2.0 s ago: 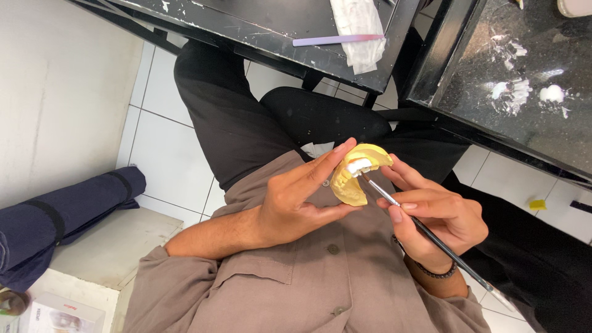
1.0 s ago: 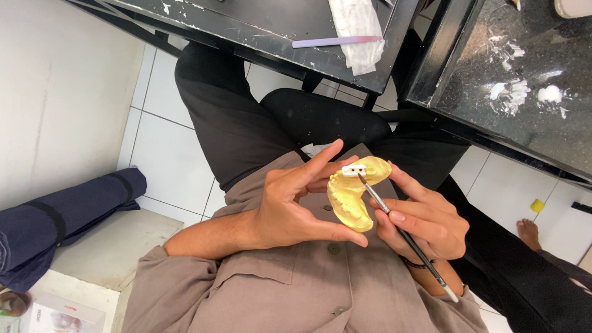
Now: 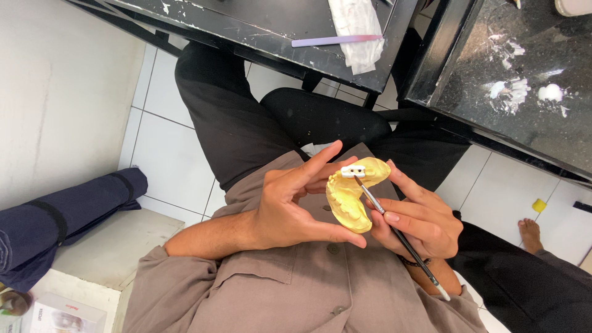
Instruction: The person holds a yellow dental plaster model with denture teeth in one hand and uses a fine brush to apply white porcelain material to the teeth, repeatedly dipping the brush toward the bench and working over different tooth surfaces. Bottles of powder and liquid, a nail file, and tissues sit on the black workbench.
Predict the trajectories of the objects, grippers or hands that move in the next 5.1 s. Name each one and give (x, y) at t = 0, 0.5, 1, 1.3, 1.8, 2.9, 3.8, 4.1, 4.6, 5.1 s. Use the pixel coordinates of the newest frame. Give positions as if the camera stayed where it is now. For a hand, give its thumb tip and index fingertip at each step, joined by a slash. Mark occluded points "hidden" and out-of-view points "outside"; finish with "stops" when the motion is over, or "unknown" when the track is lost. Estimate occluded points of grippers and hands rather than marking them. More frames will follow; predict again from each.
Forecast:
yellow dental plaster model: (350, 192) (354, 184) (330, 139) (316, 137) (312, 136) (297, 136) (242, 114) (233, 115) (275, 126) (345, 154)
fine black-handled brush: (402, 238) (449, 231) (508, 177) (579, 165) hidden (424, 148) (297, 1) (276, 14) (449, 116) (447, 212)
small beige tooth-shaped piece: hidden hidden hidden hidden hidden (412, 175) hidden hidden outside outside
left hand: (354, 242)/(339, 140) (356, 227)/(346, 132) (335, 171)/(324, 104) (323, 168)/(309, 103) (319, 168)/(304, 102) (306, 166)/(289, 106) (257, 140)/(225, 87) (250, 142)/(217, 89) (289, 170)/(258, 87) (348, 195)/(344, 114)
right hand: (369, 207)/(392, 206) (444, 229)/(439, 195) (530, 169)/(487, 138) outside/(584, 147) outside (463, 123)/(429, 139) outside (273, 1)/outside (456, 76)/(403, 60) (412, 184)/(424, 174)

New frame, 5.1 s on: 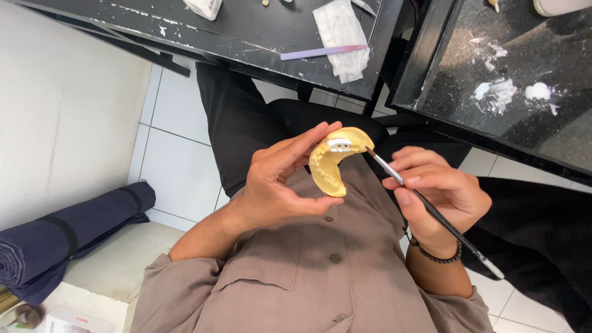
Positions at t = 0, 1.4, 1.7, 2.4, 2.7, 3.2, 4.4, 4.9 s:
yellow dental plaster model: (331, 158) (321, 152) (324, 153) (326, 154) (308, 148) (288, 138) (274, 135) (300, 154)
fine black-handled brush: (435, 213) (424, 205) (428, 207) (437, 206) hidden hidden (404, 147) (571, 159)
left hand: (338, 199)/(327, 120) (319, 182)/(317, 128) (322, 182)/(320, 128) (326, 188)/(322, 127) (313, 187)/(301, 111) (296, 180)/(276, 102) (277, 160)/(263, 105) (296, 196)/(310, 121)
right hand: (399, 186)/(410, 176) (369, 171)/(383, 172) (369, 172)/(385, 173) (390, 170)/(404, 170) (526, 96)/(540, 94) (532, 99)/(537, 95) (397, 126)/(398, 116) (551, 132)/(557, 133)

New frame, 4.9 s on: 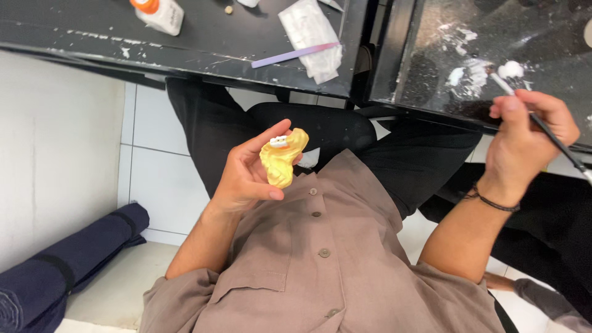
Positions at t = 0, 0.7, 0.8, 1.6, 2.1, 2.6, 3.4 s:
yellow dental plaster model: (281, 156) (305, 160) (304, 160) (315, 169) (332, 194) (334, 197) (339, 185)
fine black-handled brush: (542, 125) (560, 130) (563, 129) (487, 172) (401, 223) (398, 227) (428, 235)
left hand: (283, 198)/(287, 122) (315, 205)/(318, 132) (315, 205)/(317, 132) (324, 211)/(329, 143) (347, 237)/(341, 171) (348, 244)/(342, 169) (355, 218)/(343, 151)
right hand: (520, 100)/(526, 101) (532, 104)/(542, 118) (533, 103)/(542, 116) (462, 147)/(470, 147) (366, 202)/(378, 195) (356, 214)/(370, 201) (383, 208)/(395, 204)

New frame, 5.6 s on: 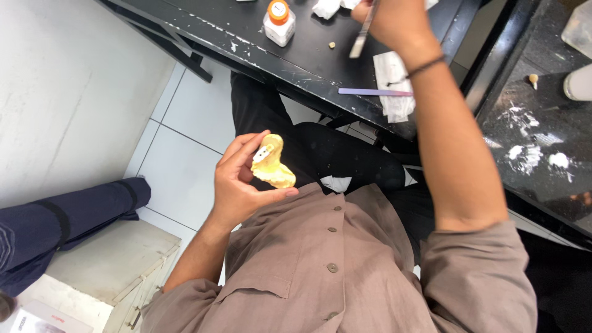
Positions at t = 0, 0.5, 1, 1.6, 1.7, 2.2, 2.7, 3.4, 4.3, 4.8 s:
yellow dental plaster model: (270, 162) (274, 160) (323, 194) (349, 210) (352, 212) (360, 219) (361, 220) (359, 224) stops
fine black-handled brush: (368, 20) (412, 288) (476, 238) (498, 287) (501, 281) (466, 272) (436, 269) (405, 259) (390, 254) (418, 246)
thin metal pin: hidden hidden (422, 202) (480, 250) (492, 259) (433, 216) (396, 221) hidden hidden hidden
left hand: (295, 188)/(271, 131) (299, 189)/(277, 128) (338, 228)/(335, 162) (359, 248)/(366, 179) (362, 249)/(369, 183) (366, 251)/(377, 188) (368, 253)/(379, 190) (369, 253)/(374, 193) (368, 251)/(372, 193) (364, 266)/(373, 184)
right hand: (355, 8)/(361, 4) (364, 309)/(387, 285) (430, 200)/(440, 185) (469, 274)/(476, 258) (482, 260)/(476, 248) (443, 212)/(441, 207) (404, 221)/(404, 210) (375, 219)/(375, 211) (360, 220)/(367, 214) (376, 225)/(394, 203)

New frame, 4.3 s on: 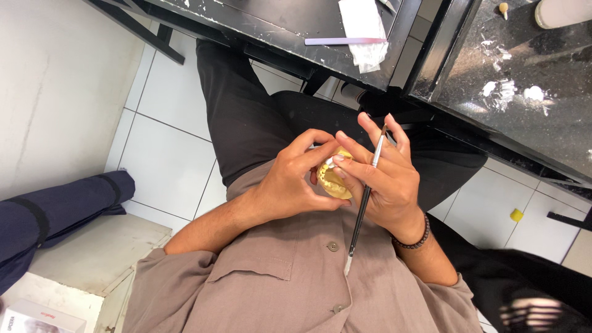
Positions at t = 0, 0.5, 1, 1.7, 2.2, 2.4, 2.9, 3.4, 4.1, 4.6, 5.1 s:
yellow dental plaster model: (333, 176) (335, 176) (337, 179) (333, 179) (333, 176) (331, 177) (320, 183) (328, 174) (329, 173) (328, 165) (335, 175)
fine black-handled brush: (365, 198) (394, 190) (391, 191) (387, 192) (386, 191) (385, 191) (374, 195) (381, 191) (382, 190) (433, 212) (405, 222)
thin metal pin: hidden hidden (335, 154) (335, 154) (336, 151) (334, 151) (318, 157) (330, 147) (333, 149) (334, 151) (335, 153)
left hand: (346, 203)/(345, 143) (341, 215)/(342, 127) (347, 218)/(350, 136) (345, 221)/(348, 137) (346, 218)/(342, 135) (344, 220)/(346, 136) (327, 241)/(319, 116) (341, 215)/(342, 128) (340, 213)/(341, 131) (347, 209)/(334, 133) (355, 210)/(343, 143)
right hand: (333, 169)/(339, 160) (352, 175)/(368, 150) (356, 172)/(362, 148) (350, 170)/(355, 147) (351, 168)/(356, 148) (348, 169)/(354, 146) (338, 177)/(342, 156) (346, 167)/(352, 148) (346, 167)/(352, 146) (398, 181)/(408, 173) (359, 185)/(375, 184)

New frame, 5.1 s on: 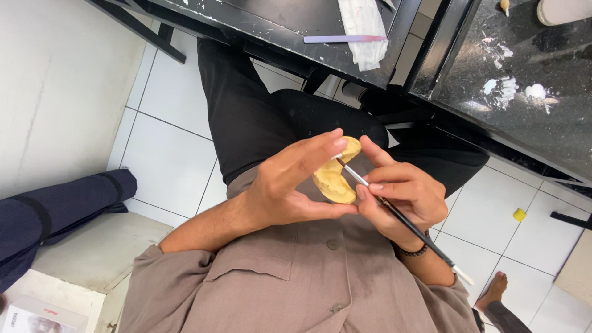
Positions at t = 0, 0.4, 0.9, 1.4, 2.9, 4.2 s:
fine black-handled brush: (404, 221) (399, 225) (394, 219) (391, 221) (419, 227) (429, 226)
left hand: (353, 209)/(341, 141) (347, 233)/(341, 134) (351, 223)/(342, 131) (353, 222)/(341, 132) (345, 211)/(367, 157) (347, 216)/(363, 159)
right hand: (358, 183)/(374, 182) (368, 199)/(378, 195) (357, 191)/(371, 186) (353, 198)/(369, 189) (371, 186)/(379, 186) (382, 185)/(391, 190)

